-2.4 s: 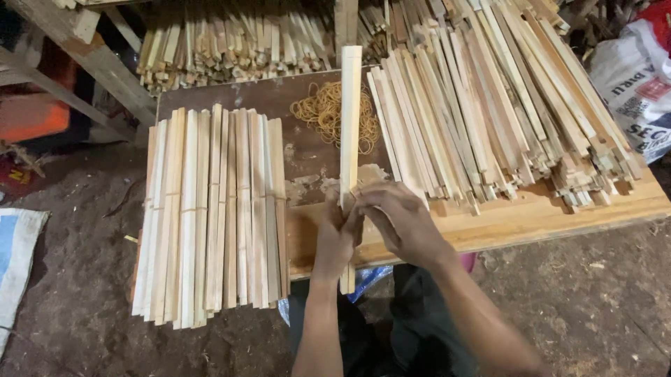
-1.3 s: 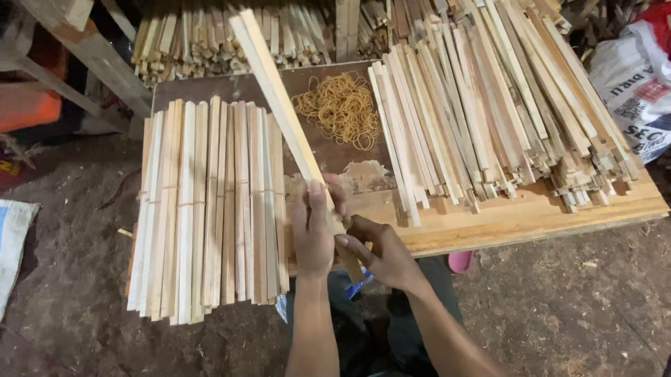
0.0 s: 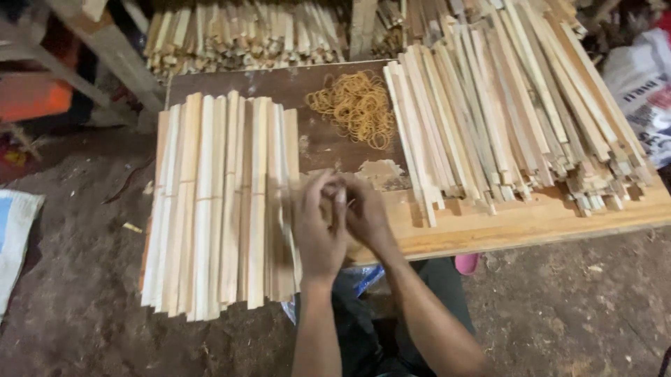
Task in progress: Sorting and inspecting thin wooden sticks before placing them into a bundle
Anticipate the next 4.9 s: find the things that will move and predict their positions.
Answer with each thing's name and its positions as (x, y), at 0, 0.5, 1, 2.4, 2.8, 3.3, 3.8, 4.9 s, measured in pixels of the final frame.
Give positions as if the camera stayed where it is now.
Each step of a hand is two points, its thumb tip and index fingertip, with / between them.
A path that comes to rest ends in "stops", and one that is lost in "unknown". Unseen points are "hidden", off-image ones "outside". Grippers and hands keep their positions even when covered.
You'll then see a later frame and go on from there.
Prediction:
pinkish thin wooden stick: hidden (404, 113) (406, 119) (380, 102) (375, 102) (352, 122) (361, 118) (394, 183)
pale thin wooden stick: hidden (413, 111) (427, 106) (399, 99) (397, 99) (407, 102) (397, 102) (387, 92)
left hand: (346, 194)/(336, 174) (413, 164)/(405, 155) (425, 163)/(413, 177) (401, 168)/(399, 155) (393, 169)/(393, 154) (379, 172)/(386, 164) (374, 170)/(388, 176) (399, 180)/(386, 152)
right hand: (329, 199)/(326, 191) (415, 174)/(415, 167) (426, 189)/(431, 165) (406, 193)/(415, 181) (416, 194)/(415, 184) (420, 195)/(421, 184) (416, 194)/(414, 184) (411, 196)/(411, 182)

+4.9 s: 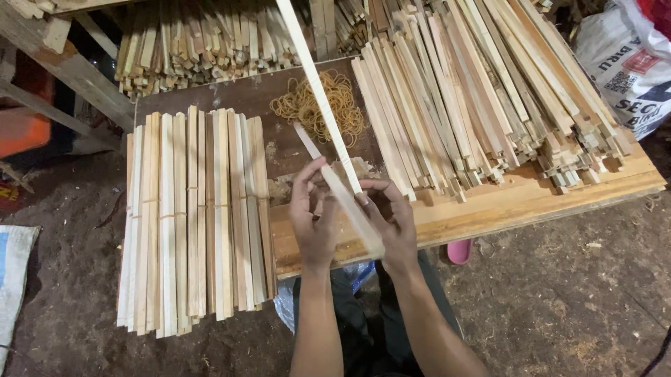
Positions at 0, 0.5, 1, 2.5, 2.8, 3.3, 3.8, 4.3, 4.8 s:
pinkish thin wooden stick: (338, 188) (259, 183) (268, 145) (286, 192) (292, 195) (309, 173) (317, 196) (315, 203) (356, 190)
pale thin wooden stick: (322, 99) (329, 98) (300, 132) (293, 189) (299, 192) (316, 172) (323, 196) (323, 201) (363, 190)
tan rubber band: hidden hidden hidden hidden (343, 137) (335, 169) (353, 206) (366, 214) (382, 121)
left hand: (339, 185)/(326, 159) (278, 180)/(278, 155) (292, 175)/(288, 155) (290, 181)/(298, 172) (298, 178)/(306, 174) (330, 167)/(329, 156) (328, 199)/(327, 181) (337, 204)/(335, 191) (349, 210)/(364, 222)
right hand: (360, 199)/(360, 185) (366, 193)/(366, 182) (343, 211)/(341, 197) (338, 149)/(341, 145) (345, 141)/(343, 142) (341, 170)/(338, 171) (357, 200)/(361, 221) (368, 209)/(372, 233) (371, 129)/(371, 98)

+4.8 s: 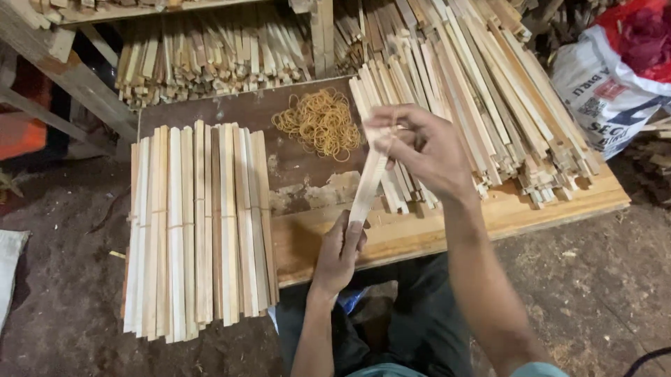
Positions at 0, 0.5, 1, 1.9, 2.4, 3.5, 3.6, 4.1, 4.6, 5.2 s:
pinkish thin wooden stick: (361, 199) (331, 190) (359, 187) (354, 186) (362, 160) (322, 158) (311, 162) (231, 209) (220, 214) (219, 220)
pale thin wooden stick: (367, 199) (337, 190) (364, 187) (359, 186) (369, 160) (329, 157) (317, 161) (237, 207) (232, 213) (232, 219)
tan rubber band: (390, 136) (351, 165) (396, 130) (364, 133) (373, 144) (326, 170) (313, 175) (233, 216) (227, 213) (227, 218)
left hand: (354, 219)/(368, 230) (327, 202)/(343, 197) (355, 204)/(364, 190) (352, 205)/(362, 203) (363, 208)/(364, 200) (324, 216)/(343, 212) (317, 223)/(333, 217) (250, 256)/(219, 233) (238, 258)/(215, 228) (387, 187)/(383, 173)
right hand: (380, 143)/(379, 115) (370, 177)/(381, 187) (392, 124)/(389, 97) (366, 126)/(367, 130) (379, 142)/(374, 147) (331, 162)/(331, 144) (310, 174)/(316, 150) (221, 216)/(236, 192) (240, 219)/(239, 206) (389, 187)/(387, 175)

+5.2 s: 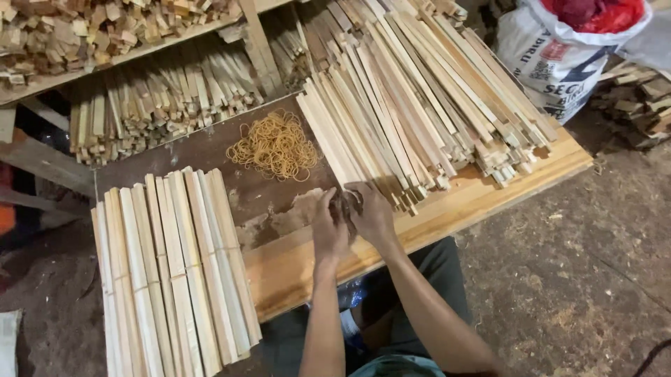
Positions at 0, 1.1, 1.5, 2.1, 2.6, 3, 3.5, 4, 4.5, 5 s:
pinkish thin wooden stick: (321, 143) (329, 133) (324, 142) (310, 156) (289, 163) (297, 156) (297, 159) (307, 158) (289, 158) (239, 177)
pale thin wooden stick: (329, 139) (339, 129) (341, 127) (354, 135) (336, 150) (333, 149) (338, 150) (318, 153) (301, 154) (252, 175)
left hand: (344, 205)/(340, 190) (361, 179)/(347, 178) (355, 182)/(348, 194) (325, 229)/(324, 214) (305, 227)/(311, 213) (311, 229)/(330, 239) (314, 230)/(331, 230) (327, 226)/(345, 222) (314, 214)/(321, 204) (268, 217)/(275, 208)
right hand: (350, 202)/(347, 191) (373, 204)/(362, 184) (370, 200)/(363, 187) (360, 192)/(346, 191) (343, 209)/(341, 204) (351, 204)/(339, 198) (352, 207)/(349, 185) (333, 207)/(332, 184) (304, 194)/(305, 180) (310, 170)/(308, 179)

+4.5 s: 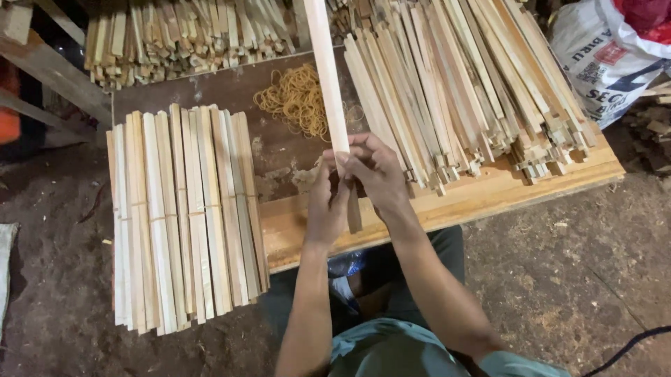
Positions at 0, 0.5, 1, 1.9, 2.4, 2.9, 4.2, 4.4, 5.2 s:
pinkish thin wooden stick: (332, 110) (272, 127) (278, 118) (328, 133) (353, 160) (338, 148) (349, 154) (348, 154) (321, 132)
pale thin wooden stick: (340, 110) (280, 127) (286, 118) (336, 133) (360, 160) (345, 148) (356, 154) (355, 154) (328, 131)
tan rubber band: hidden (338, 141) (326, 155) (371, 127) (380, 84) (373, 78) (363, 60) (361, 61) (325, 140)
left hand: (348, 174)/(355, 165) (294, 172)/(301, 164) (310, 176)/(301, 169) (343, 198)/(347, 199) (344, 215)/(347, 215) (338, 210)/(344, 211) (355, 218)/(359, 217) (355, 219)/(353, 209) (331, 185)/(339, 189)
right hand: (338, 152)/(341, 138) (337, 133)/(333, 142) (335, 158)/(329, 160) (372, 130)/(366, 117) (368, 88)/(375, 53) (454, 75)/(439, 75) (377, 61)/(380, 56) (372, 59)/(376, 61) (338, 136)/(335, 134)

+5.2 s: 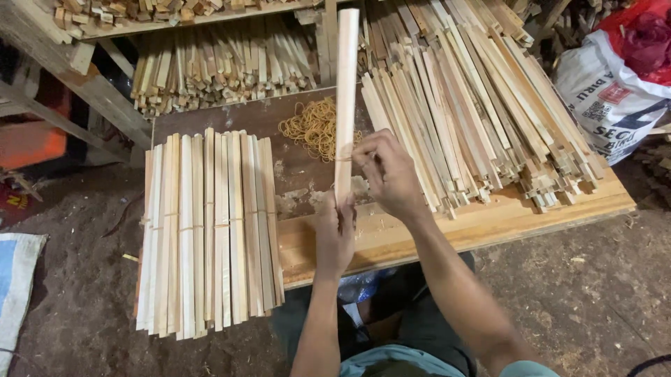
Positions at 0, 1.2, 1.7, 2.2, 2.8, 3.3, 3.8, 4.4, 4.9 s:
pinkish thin wooden stick: (342, 152) (225, 215) stops
pale thin wooden stick: (348, 152) (235, 212) (241, 214) stops
tan rubber band: (345, 159) (228, 216) (234, 211) stops
light tan thin wooden stick: hidden hidden hidden (388, 119) (386, 125) (383, 133) (362, 122) (351, 108) (345, 110)
whitish thin wooden stick: hidden hidden hidden (380, 126) (379, 130) (377, 137) (384, 134) (402, 106) (389, 103)
left hand: (349, 200)/(356, 205) (236, 259)/(219, 243) (269, 230)/(252, 215) (385, 195)/(385, 172) (393, 182)/(397, 178) (393, 181)/(388, 184) (392, 176)/(389, 179) (367, 166)/(374, 157) (358, 155)/(366, 141)
right hand: (357, 156)/(355, 154) (224, 218)/(231, 193) (278, 188)/(283, 172) (397, 167)/(402, 157) (391, 178)/(396, 167) (392, 189)/(394, 180) (394, 191)/(396, 183) (415, 178)/(402, 175) (413, 181)/(396, 177)

